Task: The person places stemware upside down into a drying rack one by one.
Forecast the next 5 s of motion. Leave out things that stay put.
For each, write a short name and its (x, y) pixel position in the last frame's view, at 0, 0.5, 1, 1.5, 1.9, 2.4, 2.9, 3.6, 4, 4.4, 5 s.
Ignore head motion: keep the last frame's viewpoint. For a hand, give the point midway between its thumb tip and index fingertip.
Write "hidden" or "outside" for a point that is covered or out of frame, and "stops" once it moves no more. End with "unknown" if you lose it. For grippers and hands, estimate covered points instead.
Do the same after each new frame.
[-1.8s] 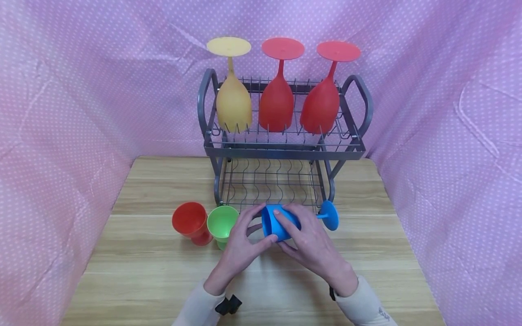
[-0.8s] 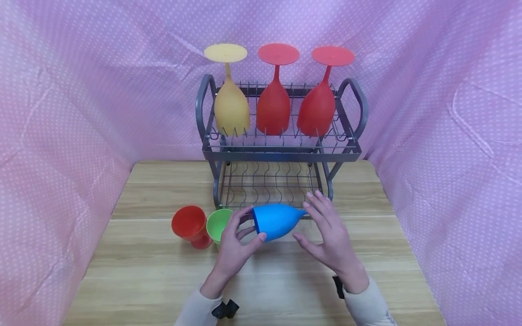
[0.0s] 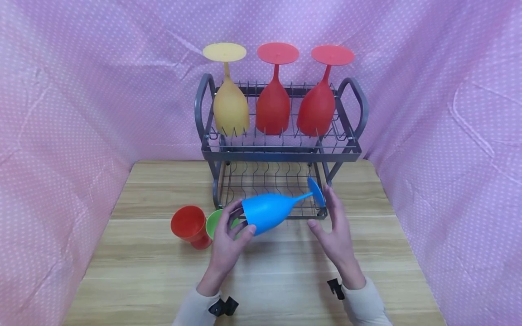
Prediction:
blue plastic goblet: (276, 208) (281, 207) (287, 206) (292, 207) (296, 206) (309, 196) (310, 189) (306, 183) stops
left hand: (244, 214) (249, 213) (256, 214) (262, 216) (265, 214) (273, 219) (279, 225) stops
right hand: (318, 204) (308, 205) (303, 207) (302, 207) (305, 205) (318, 196) (314, 188) (308, 180) (307, 177) stops

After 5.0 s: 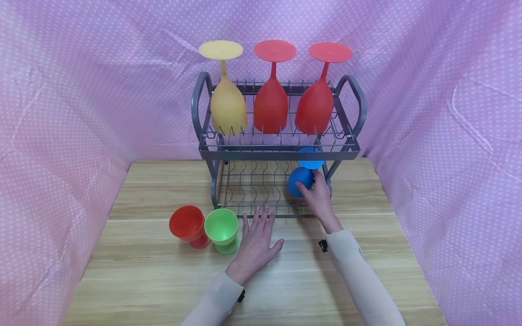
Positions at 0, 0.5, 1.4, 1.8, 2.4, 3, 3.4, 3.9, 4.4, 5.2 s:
green plastic goblet: (223, 230) (223, 230) (223, 230) (223, 230) (223, 230) (223, 230) (223, 230) (225, 228) (229, 228) (235, 228)
right hand: (304, 175) (307, 177) (308, 191) (305, 195) (300, 203) (295, 207) (295, 207) (297, 206) (296, 208) (295, 210)

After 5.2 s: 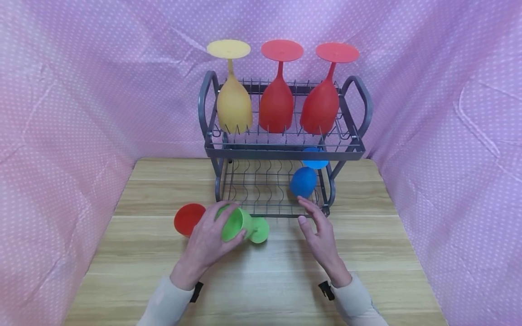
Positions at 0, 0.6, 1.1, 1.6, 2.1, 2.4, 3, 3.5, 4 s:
green plastic goblet: (241, 225) (247, 221) (253, 212) (256, 207) (260, 204) (261, 203) (266, 202) stops
left hand: (239, 220) (234, 214) (231, 207) (228, 204) (230, 202) (230, 201) (234, 200) stops
right hand: (298, 210) (299, 210) (301, 208) (302, 208) (295, 211) (290, 210) (283, 206) (277, 203) (275, 202)

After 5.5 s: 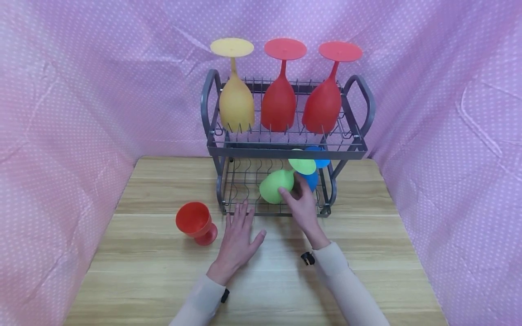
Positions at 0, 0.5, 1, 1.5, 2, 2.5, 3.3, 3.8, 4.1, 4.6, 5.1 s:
left hand: (256, 221) (257, 223) (257, 224) (257, 224) (257, 224) (255, 225) (249, 219) (234, 214) (220, 211) (207, 211) (205, 215)
right hand: (286, 180) (282, 177) (281, 178) (279, 178) (280, 179) (285, 183) (289, 201) (293, 208) stops

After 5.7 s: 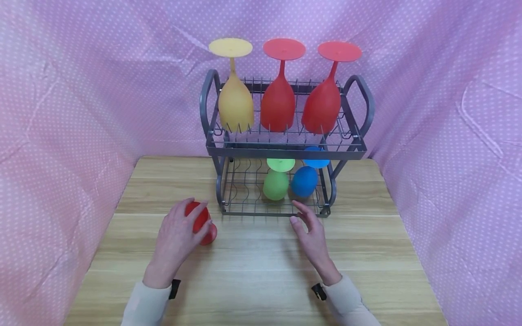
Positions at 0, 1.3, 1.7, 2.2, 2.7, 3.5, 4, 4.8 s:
red plastic goblet: (200, 220) (217, 224) (223, 224) (231, 222) (240, 220) (246, 212) (253, 208) (262, 208)
left hand: (203, 216) (207, 217) (210, 216) (212, 216) (214, 214) (214, 207) (221, 205) (231, 205)
right hand: (291, 210) (293, 210) (292, 210) (290, 209) (291, 208) (292, 211) (281, 215) (270, 210)

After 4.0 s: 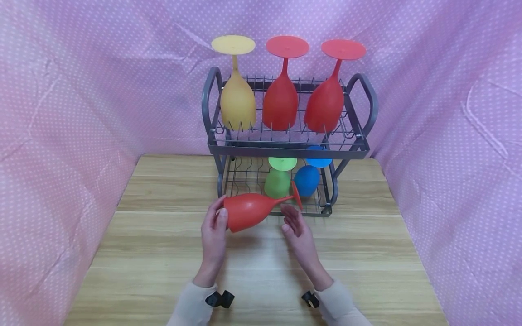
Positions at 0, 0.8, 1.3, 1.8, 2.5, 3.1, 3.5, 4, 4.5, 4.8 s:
red plastic goblet: (255, 208) (263, 208) (264, 208) (266, 198) (259, 189) (250, 186) (248, 185) (246, 184) stops
left hand: (223, 204) (232, 203) (231, 204) (229, 209) (233, 220) (236, 224) (236, 224) unknown
right hand: (282, 214) (272, 209) (269, 208) (270, 198) (260, 187) (249, 184) (245, 183) stops

